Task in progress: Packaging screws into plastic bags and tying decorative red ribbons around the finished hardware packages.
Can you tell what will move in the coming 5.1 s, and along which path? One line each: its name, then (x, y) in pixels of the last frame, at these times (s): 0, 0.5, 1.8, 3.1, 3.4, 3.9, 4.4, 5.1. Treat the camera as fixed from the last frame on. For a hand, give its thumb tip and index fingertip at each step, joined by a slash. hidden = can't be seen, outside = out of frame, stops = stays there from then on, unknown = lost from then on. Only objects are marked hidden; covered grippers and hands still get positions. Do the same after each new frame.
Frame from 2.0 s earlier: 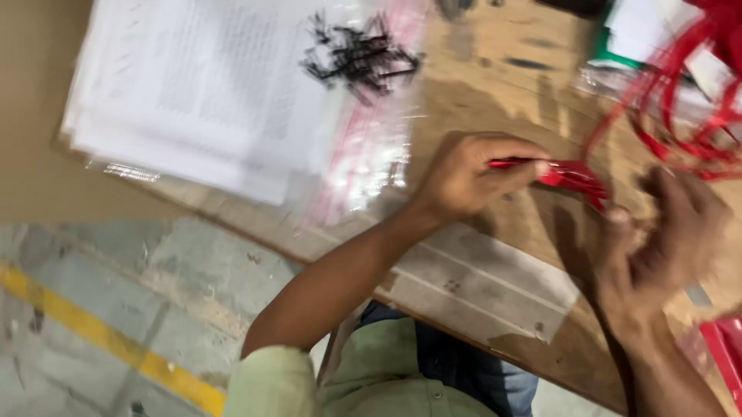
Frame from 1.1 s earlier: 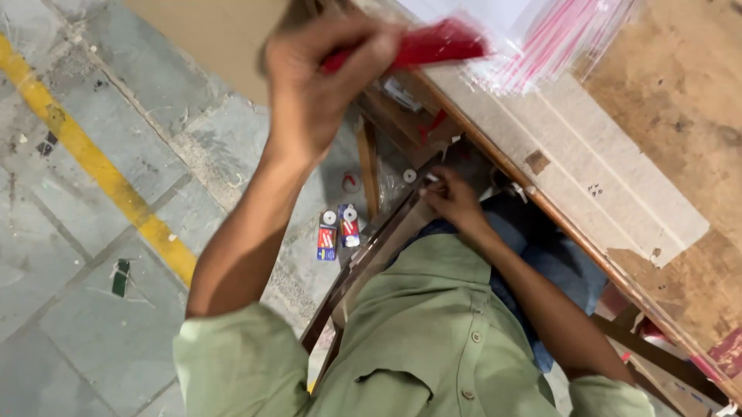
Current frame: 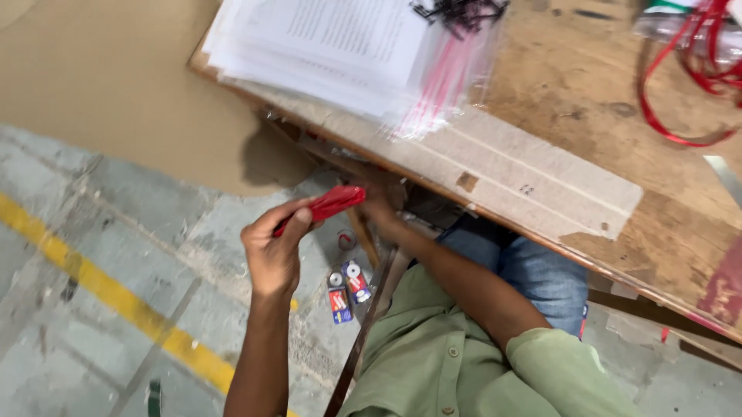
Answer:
rolled red plastic hardware packet: (325, 206) (332, 203) (529, 213) (608, 104) (669, 101) (650, 59) (648, 48) (619, 131)
length of red satin ribbon: hidden hidden (536, 174) (462, 148) (474, 142) (481, 116) (458, 129) (617, 126)
left hand: (304, 212)/(307, 202) (309, 212)/(309, 200) (508, 204)/(517, 192) (591, 105)/(596, 92) (658, 93)/(665, 81) (626, 59)/(628, 54) (622, 45)/(628, 37) (621, 115)/(630, 107)
right hand: (354, 195)/(348, 185) (376, 187)/(365, 174) (544, 171)/(539, 155) (700, 102)/(697, 95) (713, 53)/(715, 50) (707, 44)/(710, 39) (640, 80)/(629, 82) (615, 124)/(611, 126)

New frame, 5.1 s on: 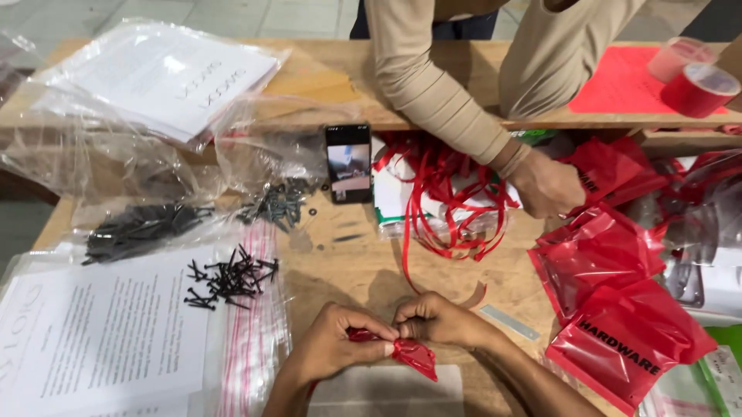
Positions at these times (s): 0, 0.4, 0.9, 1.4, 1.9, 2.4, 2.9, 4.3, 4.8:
rolled red plastic hardware packet: (400, 349) (391, 342) (392, 346) (393, 343) (392, 344) (391, 343) (391, 344) (394, 344) (411, 338)
length of red satin ribbon: (397, 345) (313, 385) (320, 382) (318, 383) (315, 386) (315, 385) (315, 385) (314, 385) outside
right hand: (398, 335)/(398, 335) (393, 327)/(394, 327) (395, 331)/(393, 330) (396, 328)/(395, 326) (395, 329)/(394, 327) (395, 329)/(392, 327) (395, 329)/(393, 327) (396, 329)/(396, 328) (414, 322)/(407, 324)

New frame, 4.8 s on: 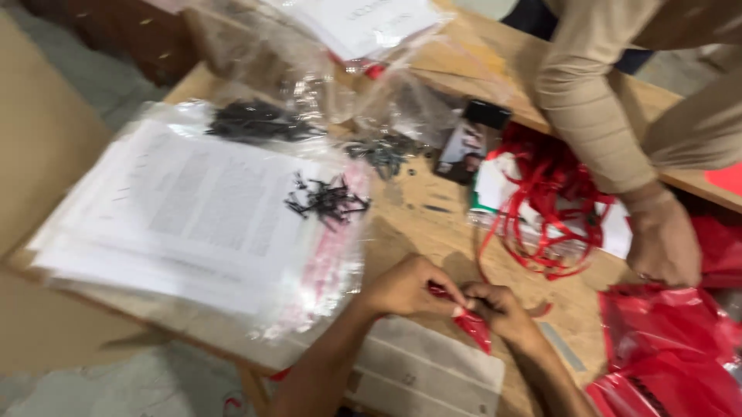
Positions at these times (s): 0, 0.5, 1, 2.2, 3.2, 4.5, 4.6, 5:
rolled red plastic hardware packet: (464, 316) (474, 322) (482, 321) (463, 326) (459, 335) (430, 322) (430, 323) (422, 319)
length of red satin ribbon: (282, 374) (469, 318) (299, 367) (461, 323) (365, 319) (332, 347) (332, 347) (328, 353)
left hand: (455, 313)/(460, 302) (459, 319)/(467, 307) (472, 322)/(479, 310) (463, 324)/(468, 313) (452, 350)/(459, 336) (438, 329)/(441, 315) (437, 329)/(438, 316) (436, 326)/(431, 304)
right hand: (465, 304)/(457, 303) (470, 306)/(464, 308) (482, 309)/(474, 309) (462, 312)/(460, 311) (448, 304)/(447, 306) (437, 309)/(450, 298) (434, 313)/(447, 301) (437, 315)/(441, 303)

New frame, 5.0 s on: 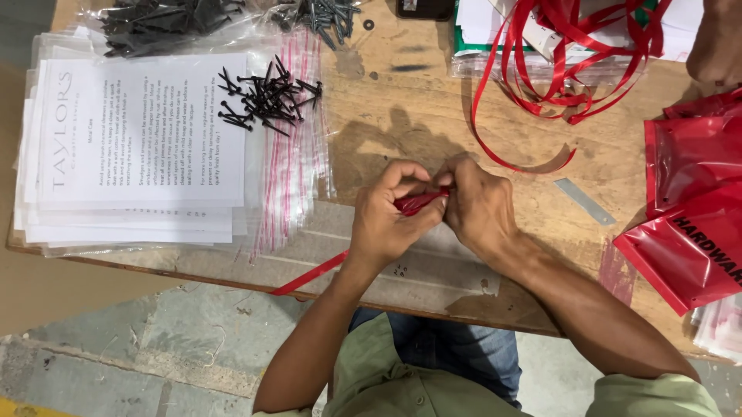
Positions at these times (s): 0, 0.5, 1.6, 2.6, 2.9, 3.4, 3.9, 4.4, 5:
rolled red plastic hardware packet: (427, 199) (448, 177) (445, 186) (444, 185) (441, 183) (426, 181) (423, 178) (417, 182) (420, 186)
length of red satin ribbon: (328, 265) (347, 264) (341, 258) (333, 258) (334, 256) (325, 265) (322, 258) (315, 260) (303, 262)
left hand: (442, 204)/(431, 180) (460, 196)/(448, 186) (446, 191)/(447, 195) (439, 192)/(440, 199) (439, 190)/(430, 204) (428, 191)/(421, 191) (423, 188)/(418, 198) (412, 189)/(401, 201) (410, 195)/(403, 197)
right hand: (448, 186)/(447, 172) (471, 147)/(467, 155) (483, 186)/(458, 172) (468, 182)/(462, 179) (467, 178)/(457, 181) (463, 189)/(450, 183) (461, 183)/(448, 185) (458, 191)/(443, 191) (456, 216)/(438, 211)

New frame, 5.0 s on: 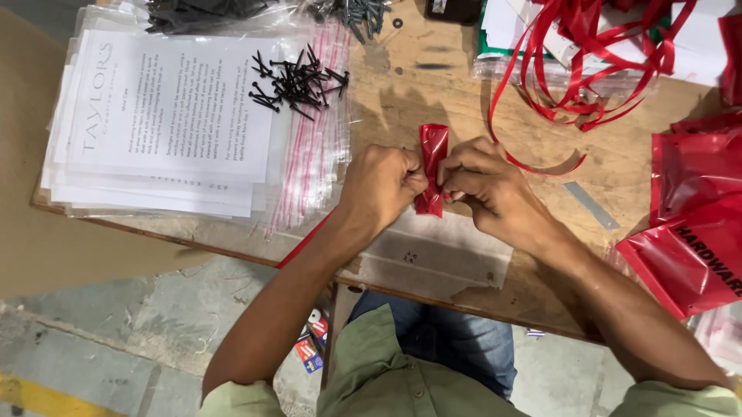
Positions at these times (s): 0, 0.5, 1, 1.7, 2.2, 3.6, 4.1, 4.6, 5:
rolled red plastic hardware packet: (431, 170) (442, 189) (466, 190) (449, 184) (447, 170) (453, 183) (466, 192) (462, 173) (448, 157)
length of red satin ribbon: (312, 234) (324, 228) (343, 220) (344, 253) (355, 246) (343, 233) (356, 224) (359, 221) (355, 228)
left hand: (420, 179)/(414, 180) (425, 188)/(424, 185) (446, 179)/(453, 162) (448, 169)/(444, 173) (454, 178)/(449, 175) (446, 193)/(450, 176) (452, 182)/(460, 164) (448, 181)/(451, 168) (443, 173)/(443, 167)
right hand: (464, 201)/(447, 194) (464, 218)/(442, 208) (459, 211)/(454, 184) (462, 185)/(459, 173) (468, 177)/(462, 166) (460, 181)/(455, 170) (460, 166)/(449, 157) (472, 207)/(461, 161) (468, 188)/(465, 159)

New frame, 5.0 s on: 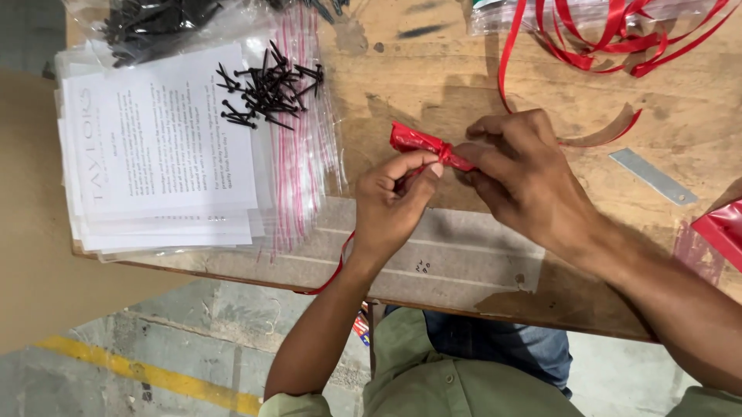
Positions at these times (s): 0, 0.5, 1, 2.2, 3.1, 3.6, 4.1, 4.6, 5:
rolled red plastic hardware packet: (439, 151) (431, 146) (429, 149) (444, 172) (470, 202) (479, 201) (444, 171) (462, 142) (463, 146)
length of red satin ribbon: (344, 251) (338, 252) (336, 254) (341, 249) (341, 249) (344, 249) (432, 174) (316, 285) (337, 265)
left hand: (437, 170)/(437, 162) (436, 168)/(440, 164) (435, 169)/(440, 163) (442, 187)/(439, 180) (450, 200)/(446, 197) (456, 206)/(452, 202) (422, 169)/(429, 179) (432, 167)/(444, 152) (444, 179)/(448, 153)
right hand: (468, 186)/(457, 154) (446, 185)/(447, 159) (445, 175)/(444, 151) (478, 173)/(460, 150) (472, 166)/(475, 178) (480, 161)/(483, 178) (463, 157)/(457, 159) (454, 177)/(450, 171) (463, 184)/(451, 163)

